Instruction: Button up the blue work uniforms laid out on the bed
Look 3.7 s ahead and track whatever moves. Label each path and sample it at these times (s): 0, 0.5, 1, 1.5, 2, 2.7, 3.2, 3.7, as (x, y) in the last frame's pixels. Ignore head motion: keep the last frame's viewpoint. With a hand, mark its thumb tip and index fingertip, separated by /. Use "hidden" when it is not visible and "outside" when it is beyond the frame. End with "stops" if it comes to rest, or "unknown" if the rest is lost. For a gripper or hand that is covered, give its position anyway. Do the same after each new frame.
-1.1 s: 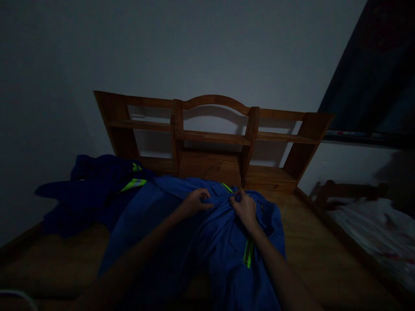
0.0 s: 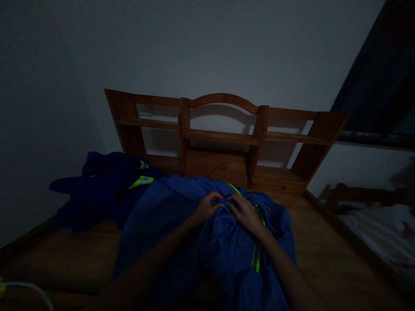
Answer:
left hand: (224, 205)/(224, 199) (225, 205)/(224, 200) (222, 203)/(222, 199) (223, 204)/(223, 200) (223, 205)/(223, 201) (222, 203)/(222, 200) (225, 202)/(226, 199) (204, 191)/(199, 186)
right hand: (229, 205)/(227, 202) (230, 203)/(229, 202) (229, 204)/(228, 201) (230, 203)/(229, 201) (228, 203)/(228, 202) (228, 205)/(227, 203) (231, 204)/(227, 202) (232, 215)/(237, 194)

